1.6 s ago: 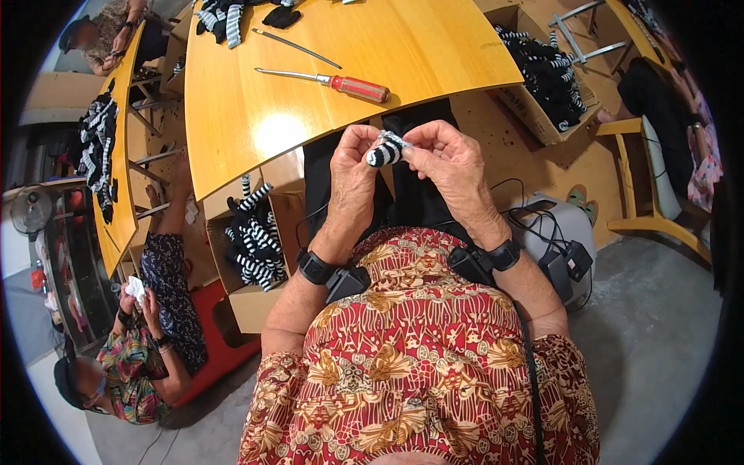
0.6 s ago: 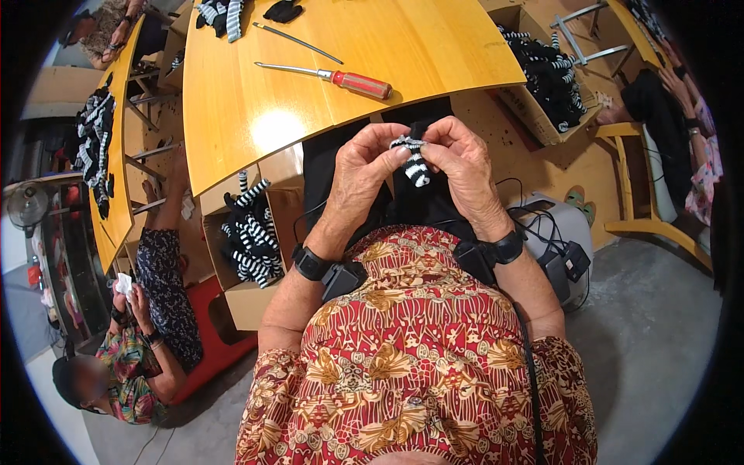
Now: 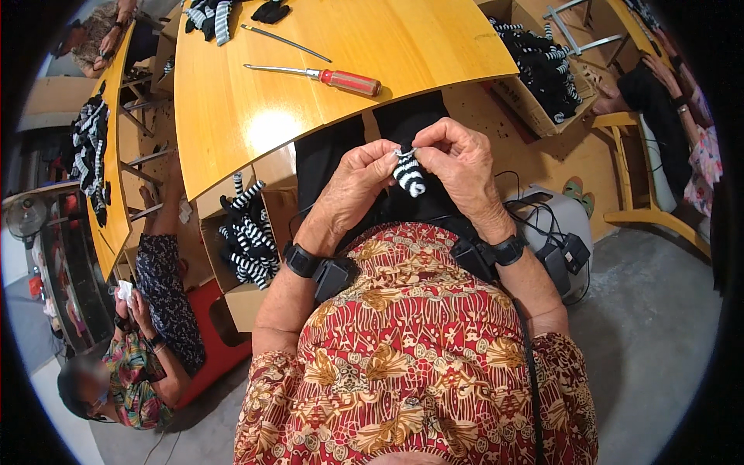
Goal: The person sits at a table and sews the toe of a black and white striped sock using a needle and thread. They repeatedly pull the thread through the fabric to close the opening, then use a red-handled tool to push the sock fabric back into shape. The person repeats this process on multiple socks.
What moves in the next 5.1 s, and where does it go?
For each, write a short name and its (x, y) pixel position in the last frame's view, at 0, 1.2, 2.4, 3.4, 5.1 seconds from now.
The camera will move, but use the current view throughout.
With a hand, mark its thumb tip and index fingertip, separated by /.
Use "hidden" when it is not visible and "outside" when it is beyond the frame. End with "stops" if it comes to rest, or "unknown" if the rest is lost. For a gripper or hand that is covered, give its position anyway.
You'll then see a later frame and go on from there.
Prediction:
black and white striped sock: (407, 170) (418, 158) (398, 143) (404, 149) (393, 144)
left hand: (393, 154)/(403, 155) (400, 162)/(407, 144) (386, 145)/(385, 138) (399, 148)/(398, 146) (384, 140)/(376, 133)
right hand: (422, 152)/(422, 150) (433, 141)/(419, 139) (408, 156)/(415, 141) (413, 148)/(414, 138) (428, 133)/(425, 134)

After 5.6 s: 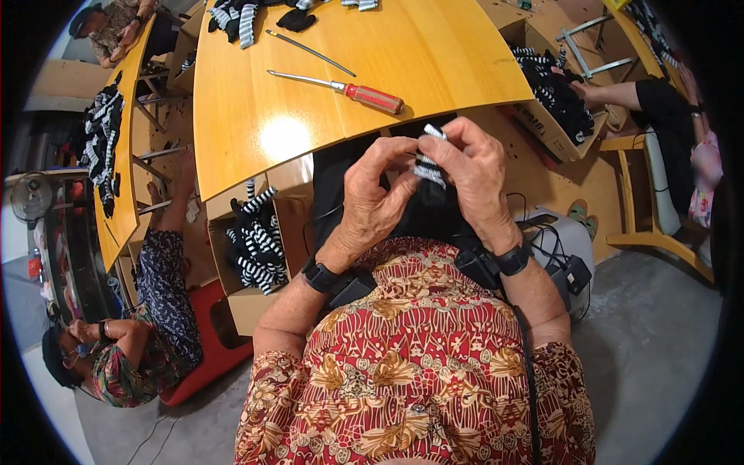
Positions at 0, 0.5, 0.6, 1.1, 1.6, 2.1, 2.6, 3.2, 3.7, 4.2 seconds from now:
black and white striped sock: (430, 166) (417, 146) (417, 146) (397, 153) (323, 142) (310, 121) (321, 121) (316, 92) (337, 89) (341, 77)
red-handled screwdriver: (343, 88) (343, 88) (343, 88) (343, 88) (336, 87) (405, 158) (422, 182) (421, 174) (438, 168) (438, 174)
left hand: (411, 167)/(410, 145) (405, 154)/(403, 152) (409, 163)/(408, 159) (392, 141)/(406, 132) (316, 131)/(322, 115) (286, 108)/(301, 103) (298, 101)/(312, 97) (317, 85)/(338, 81) (314, 82)/(351, 79) (325, 76)/(341, 64)
right hand: (425, 140)/(433, 143) (419, 157)/(427, 144) (420, 159)/(429, 146) (414, 174)/(413, 169) (361, 111)/(350, 81) (440, 186)/(423, 153) (457, 210)/(441, 181) (450, 204)/(437, 172) (465, 197)/(453, 168) (466, 201)/(455, 173)

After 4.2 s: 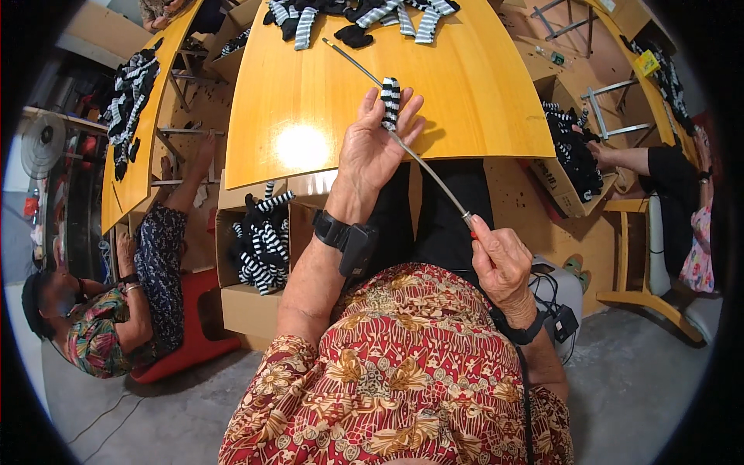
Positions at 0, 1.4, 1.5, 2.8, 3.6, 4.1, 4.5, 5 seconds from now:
black and white striped sock: (391, 105) (395, 135) (394, 134) (405, 112) (390, 91) (401, 59) (399, 74) (373, 76)
red-handled screwdriver: (463, 213) (471, 218) (471, 217) (461, 182) (460, 193) (461, 165) (454, 156) (447, 165)
left hand: (376, 100)/(392, 92) (374, 107)/(384, 102) (374, 107)/(383, 101) (367, 71)/(398, 60) (359, 60)/(378, 51) (376, 54)/(418, 44) (388, 68)/(427, 65) (328, 54)/(376, 31)
right hand: (481, 241)/(478, 214) (490, 247)/(488, 221) (490, 247)/(487, 221) (481, 218)/(477, 187) (477, 228)/(478, 200) (471, 201)/(474, 169) (467, 179)/(465, 151) (464, 199)/(463, 169)

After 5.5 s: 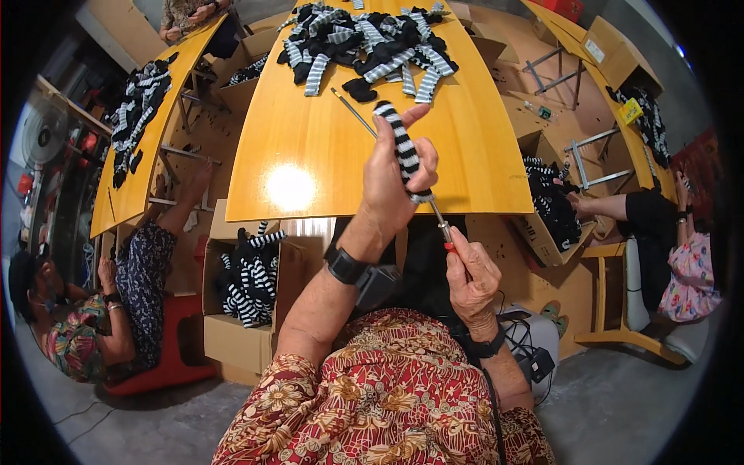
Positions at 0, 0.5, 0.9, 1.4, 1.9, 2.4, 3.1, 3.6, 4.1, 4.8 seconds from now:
black and white striped sock: (403, 149) (397, 153) (395, 149) (398, 148) (406, 152) (411, 160) (387, 167) (314, 154) (363, 175) (386, 192)
red-handled screwdriver: (443, 224) (445, 227) (439, 224) (434, 224) (448, 230) (436, 223) (427, 224) (466, 211) (444, 153) (415, 128)
left hand: (374, 118)/(427, 111) (349, 99)/(396, 82) (352, 110)/(384, 98) (358, 116)/(397, 98) (378, 124)/(410, 111) (398, 129)/(412, 117) (375, 129)/(396, 131) (304, 119)/(313, 116) (371, 153)/(369, 141) (361, 152)/(369, 150)
right hand: (454, 251)/(456, 226) (459, 255)/(460, 229) (451, 254)/(453, 228) (442, 251)/(446, 226) (452, 238)/(455, 216) (437, 233)/(441, 211) (432, 233)/(429, 212) (481, 250)/(478, 220) (421, 185)/(428, 180) (404, 167)/(409, 164)

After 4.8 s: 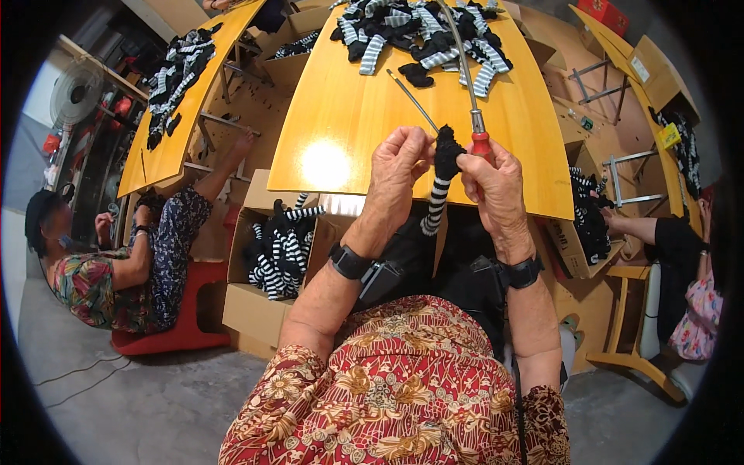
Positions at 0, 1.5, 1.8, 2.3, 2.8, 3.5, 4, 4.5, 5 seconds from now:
black and white striped sock: (442, 178) (371, 143) (386, 147) (393, 137) (430, 155) (425, 171) (428, 176) (424, 181) (435, 169)
red-handled screwdriver: (477, 119) (473, 255) (469, 243) (457, 227) (464, 215) (466, 236) (470, 234) (463, 238) (468, 228)
left hand: (420, 135)/(428, 135) (341, 120)/(359, 116) (355, 118)/(375, 118) (380, 112)/(391, 110) (438, 141)/(448, 141) (400, 117)/(420, 122) (379, 115)/(409, 113) (382, 125)/(400, 125) (389, 126)/(403, 122)
right hand: (463, 156)/(466, 154) (487, 286)/(487, 255) (479, 272)/(479, 241) (468, 259)/(471, 220) (460, 225)/(473, 177) (468, 241)/(462, 206) (472, 236)/(466, 202) (467, 244)/(464, 209) (471, 243)/(470, 211)

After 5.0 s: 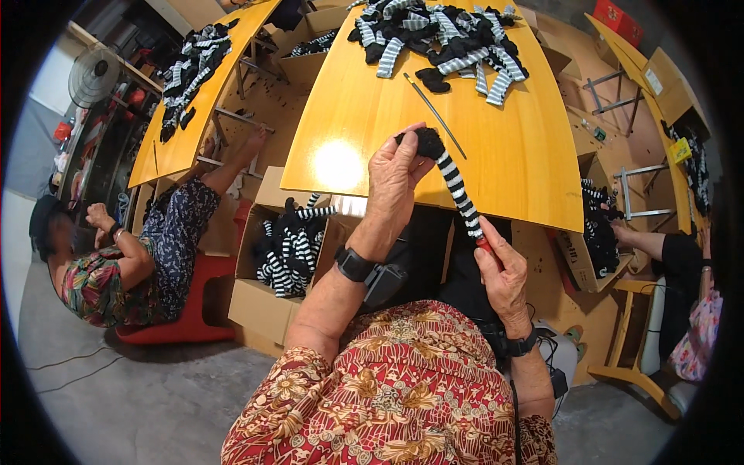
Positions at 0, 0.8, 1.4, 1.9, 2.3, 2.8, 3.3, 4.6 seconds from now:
black and white striped sock: (450, 177) (474, 142) (440, 142) (444, 160) (458, 152) (455, 139) (467, 148) (408, 158)
red-handled screwdriver: (479, 237) (489, 216) (478, 219) (487, 238) (485, 237) (488, 226) (489, 211) (493, 125)
left hand: (406, 132)/(420, 128) (449, 121)/(455, 119) (418, 111)/(423, 110) (413, 110)/(432, 114) (427, 115)/(431, 106) (422, 110)/(433, 105) (446, 131)/(448, 124) (392, 123)/(397, 118)
right hand: (481, 252)/(482, 220) (488, 228)/(493, 199) (481, 232)/(478, 202) (491, 255)/(491, 222) (486, 254)/(490, 221) (490, 237)/(494, 202) (486, 217)/(492, 182) (498, 148)/(498, 127)

